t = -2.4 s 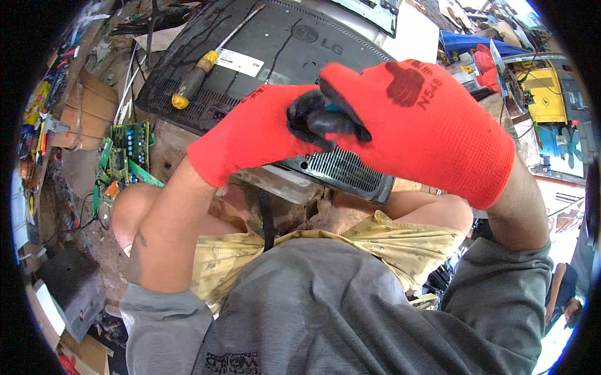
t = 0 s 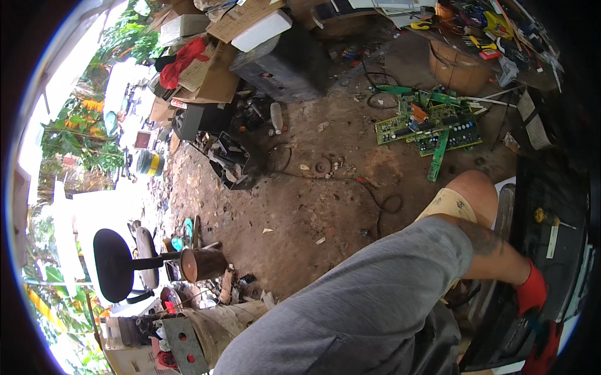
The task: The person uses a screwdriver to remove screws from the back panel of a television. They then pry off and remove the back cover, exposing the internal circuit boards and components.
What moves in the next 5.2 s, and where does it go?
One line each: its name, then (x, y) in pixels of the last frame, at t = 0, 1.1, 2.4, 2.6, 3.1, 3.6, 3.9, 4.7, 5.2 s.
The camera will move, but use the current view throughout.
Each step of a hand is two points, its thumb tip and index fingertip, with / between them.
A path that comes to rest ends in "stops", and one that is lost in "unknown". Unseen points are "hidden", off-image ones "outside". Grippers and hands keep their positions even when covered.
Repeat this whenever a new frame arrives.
blue-handled screwdriver: (535, 324) (529, 323) (526, 327) (526, 325) (525, 323) (525, 324) (525, 324) (525, 331) (539, 346)
left hand: (517, 319)/(528, 316) (516, 324)/(524, 316) (511, 324)/(520, 312) (510, 326)/(521, 314) (508, 319)/(517, 308) (506, 315)/(515, 307) (508, 315)/(516, 307) (503, 302)/(523, 298) (495, 295)/(520, 292)

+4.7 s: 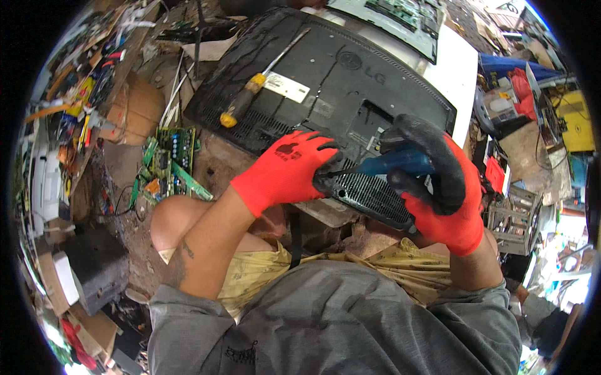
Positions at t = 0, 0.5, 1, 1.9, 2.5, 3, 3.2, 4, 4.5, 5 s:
blue-handled screwdriver: (376, 166) (402, 160) (386, 159) (365, 173) (381, 151) (383, 151) (382, 151) (385, 144) (384, 143) (382, 140)
left hand: (324, 188)/(335, 153) (308, 201)/(323, 157) (306, 204)/(321, 156) (329, 197)/(340, 161) (353, 174)/(351, 161) (354, 174)/(354, 159) (353, 171)/(356, 157) (354, 169)/(356, 155) (357, 171)/(357, 156) (358, 170)/(361, 151)
right hand: (396, 187)/(406, 131) (418, 184)/(431, 133) (406, 194)/(420, 145) (401, 198)/(391, 152) (437, 151)/(410, 116) (442, 155)/(404, 119) (438, 158)/(399, 120) (441, 139)/(412, 103) (440, 139)/(414, 101) (431, 140)/(405, 103)

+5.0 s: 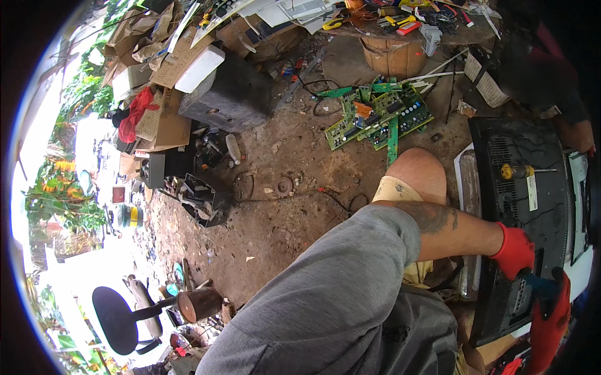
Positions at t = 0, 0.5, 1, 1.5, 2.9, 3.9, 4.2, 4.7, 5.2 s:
blue-handled screwdriver: (534, 280) (529, 278) (527, 283) (529, 281) (522, 283) (534, 308) (537, 321) (545, 306) (548, 308)
left hand: (509, 280)/(518, 271) (504, 274)/(511, 265) (502, 275)/(510, 266) (503, 275)/(510, 266) (496, 272)/(510, 261) (485, 266)/(511, 251) (476, 261)/(503, 243) (485, 263)/(506, 245) (480, 264)/(506, 247)
right hand: (546, 307)/(560, 278) (540, 300)/(557, 273) (535, 308)/(551, 290) (535, 310)/(549, 296) (507, 282)/(521, 272) (519, 307)/(540, 292) (524, 313)/(539, 303) (535, 304)/(548, 295) (542, 306)/(553, 299)

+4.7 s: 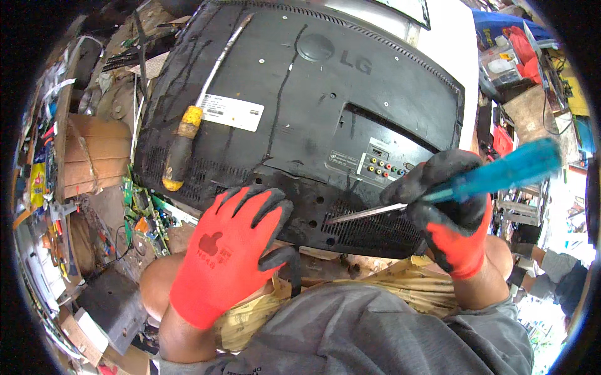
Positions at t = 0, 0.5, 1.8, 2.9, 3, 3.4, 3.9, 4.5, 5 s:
blue-handled screwdriver: (441, 193) (457, 168) (449, 177) (434, 162) (437, 157) (458, 156) (486, 174) (401, 250) (367, 251)
left hand: (282, 259)/(279, 209) (281, 264)/(282, 210) (186, 249)/(190, 227) (184, 260)/(187, 232) (182, 260)/(187, 235) (186, 252)/(197, 230) (197, 243)/(209, 222) (237, 219)/(247, 195) (266, 219)/(279, 193)
right hand: (412, 218)/(426, 171) (437, 186)/(449, 143) (430, 188)/(449, 150) (421, 170)/(434, 137) (424, 166)/(437, 131) (444, 164)/(454, 125) (477, 180)/(483, 149) (374, 269)/(373, 248) (350, 272)/(342, 241)

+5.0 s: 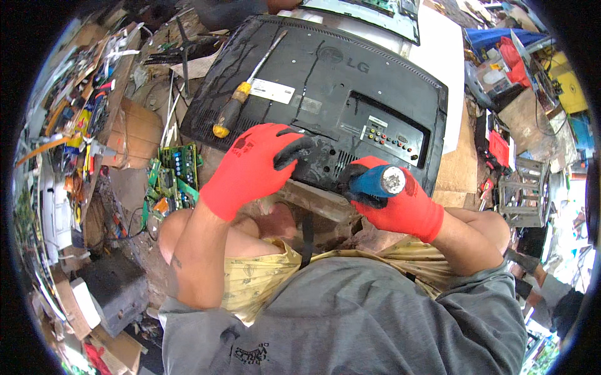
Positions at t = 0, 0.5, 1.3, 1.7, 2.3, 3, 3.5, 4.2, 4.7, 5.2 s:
blue-handled screwdriver: (368, 183) (370, 170) (369, 172) (373, 173) (364, 173) (365, 173) (373, 182) (368, 178) stops
left hand: (290, 162)/(302, 140) (332, 199)/(344, 173) (345, 194)/(352, 176) (345, 191)/(351, 177) (345, 192)/(347, 177) (345, 190)/(348, 176) (350, 196)/(352, 180) (351, 195)/(357, 173) (363, 196)/(373, 164) (370, 193)/(376, 164)
right hand: (356, 206)/(348, 172) (357, 196)/(354, 164) (395, 186)/(384, 147) (402, 189)/(386, 158) (388, 190)/(369, 149) (394, 196)/(361, 158) (409, 215)/(377, 181) (408, 198)/(370, 176) (413, 195)/(369, 187) (385, 187)/(387, 167)

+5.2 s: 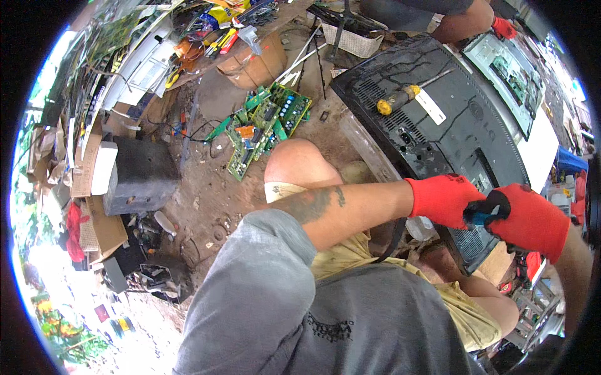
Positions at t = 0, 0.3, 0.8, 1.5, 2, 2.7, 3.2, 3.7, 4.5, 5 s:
blue-handled screwdriver: (478, 217) (487, 223) (497, 217) (493, 218) (491, 223) (495, 218) stops
left hand: (467, 229)/(481, 212) (468, 231)/(476, 218) (468, 230)/(472, 223) (467, 228)/(470, 219) (463, 226)/(468, 215) (467, 227)/(470, 216) (469, 229)/(472, 221) stops
right hand: (494, 228)/(496, 217) (497, 233)/(505, 230) (508, 224)/(511, 208) (518, 231)/(505, 212) (508, 235)/(504, 216) (507, 224)/(505, 210) (514, 229)/(513, 210) (513, 228)/(515, 204) (517, 229)/(517, 203) (513, 230)/(511, 209)

